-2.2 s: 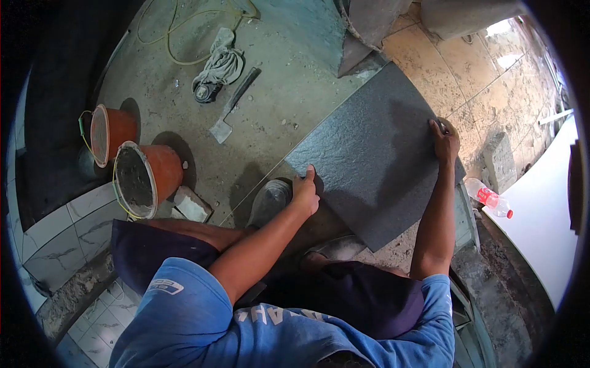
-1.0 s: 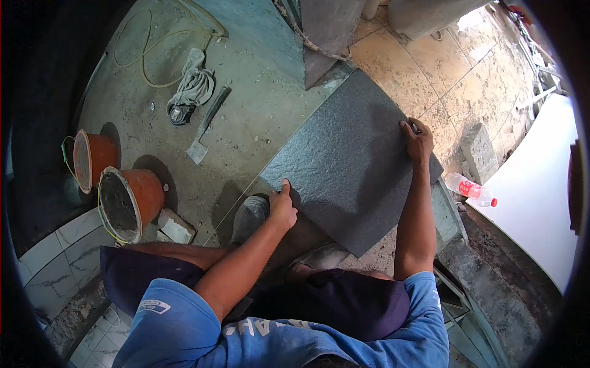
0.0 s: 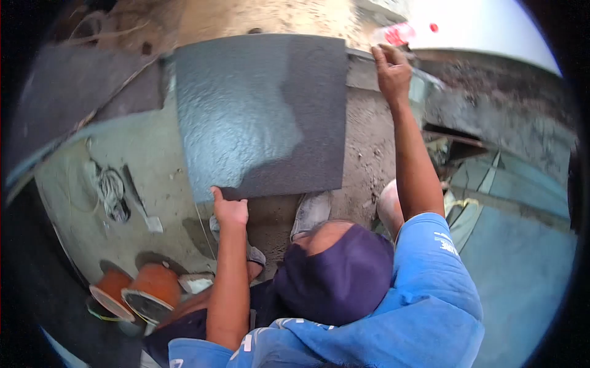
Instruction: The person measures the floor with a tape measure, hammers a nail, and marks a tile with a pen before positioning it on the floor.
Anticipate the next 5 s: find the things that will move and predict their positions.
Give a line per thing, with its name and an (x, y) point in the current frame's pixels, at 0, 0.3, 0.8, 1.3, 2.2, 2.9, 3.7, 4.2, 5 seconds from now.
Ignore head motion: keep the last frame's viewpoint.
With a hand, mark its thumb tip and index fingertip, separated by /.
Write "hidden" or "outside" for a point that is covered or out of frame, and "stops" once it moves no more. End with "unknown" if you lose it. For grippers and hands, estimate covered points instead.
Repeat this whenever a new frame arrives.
dark gray square floor tile: (262, 112) (261, 111) (276, 111) (275, 112) (277, 109) (279, 108) (274, 111) (259, 115) (242, 129)
left hand: (210, 186)/(225, 178) (211, 185)/(224, 177) (207, 186)/(218, 181) (202, 189)/(215, 187) (204, 187)/(216, 184) (210, 185)/(224, 179) (205, 188)/(217, 182) (212, 184)/(225, 176) (211, 185)/(222, 193)
right hand: (375, 49)/(379, 46) (365, 99)/(364, 100) (357, 94)/(350, 96) (351, 117)/(343, 122) (357, 108)/(349, 112) (354, 78)/(346, 80) (350, 106)/(342, 111) (346, 91)/(354, 81) (268, 57)/(272, 30)

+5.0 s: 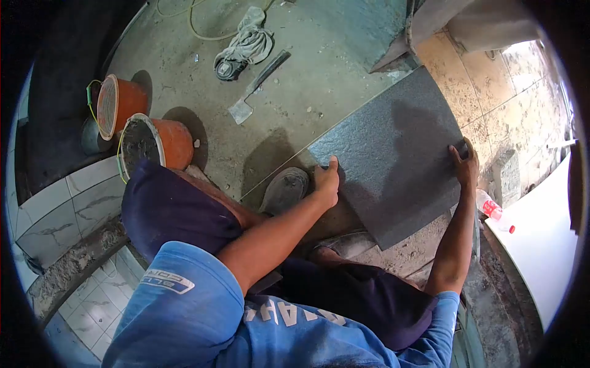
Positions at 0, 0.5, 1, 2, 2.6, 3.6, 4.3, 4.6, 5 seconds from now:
dark gray square floor tile: (395, 156) (395, 157) (395, 157) (396, 157) (394, 156) (393, 153) (401, 154) (406, 167) (408, 166)
left hand: (334, 155)/(320, 164) (334, 156)/(324, 167) (333, 157)/(323, 168) (331, 157)/(325, 163) (334, 154)/(319, 165) (334, 154)/(319, 165) (333, 153)/(332, 160) (339, 153)/(342, 159) unknown
right hand: (452, 148)/(467, 138) (451, 147)/(465, 139) (451, 147)/(465, 138) (451, 147)/(465, 138) (451, 148)/(466, 139) (452, 148)/(467, 140) (461, 151)/(478, 143) (498, 214)/(504, 217) (432, 251)/(431, 251)

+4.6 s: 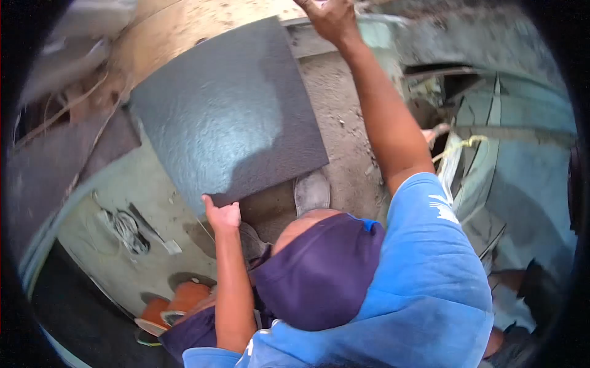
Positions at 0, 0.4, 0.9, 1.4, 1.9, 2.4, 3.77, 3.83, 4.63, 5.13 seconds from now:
dark gray square floor tile: (232, 116) (231, 114) (230, 112) (203, 135) stops
right hand: outside (352, 98)/(355, 95) (333, 91)/(337, 86) (320, 72)/(325, 66) (237, 67)/(247, 52) (240, 115)/(247, 98) (128, 65)/(135, 51) (138, 63)/(143, 50) unknown

